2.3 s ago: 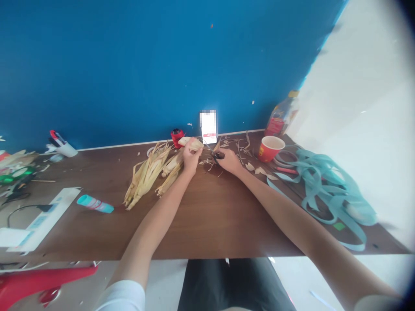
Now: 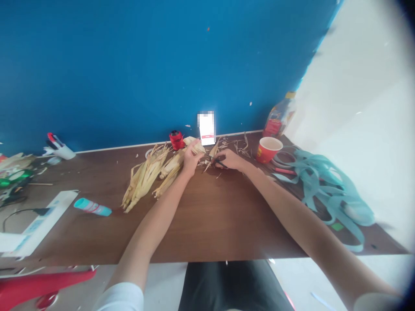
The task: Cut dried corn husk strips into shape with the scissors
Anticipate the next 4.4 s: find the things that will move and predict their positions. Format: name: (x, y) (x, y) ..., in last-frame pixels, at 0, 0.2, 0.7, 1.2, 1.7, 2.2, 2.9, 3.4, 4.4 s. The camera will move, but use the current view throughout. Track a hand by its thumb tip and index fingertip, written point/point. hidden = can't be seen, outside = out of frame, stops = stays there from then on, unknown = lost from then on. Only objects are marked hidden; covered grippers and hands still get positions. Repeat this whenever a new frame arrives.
right hand: (216, 166)/(212, 164) (216, 166)/(211, 164) (213, 164)/(209, 163) (211, 164)/(208, 162) (211, 163)/(208, 161) (211, 162)/(207, 159) (211, 162)/(207, 160) (211, 162)/(207, 159) (213, 159)/(210, 156)

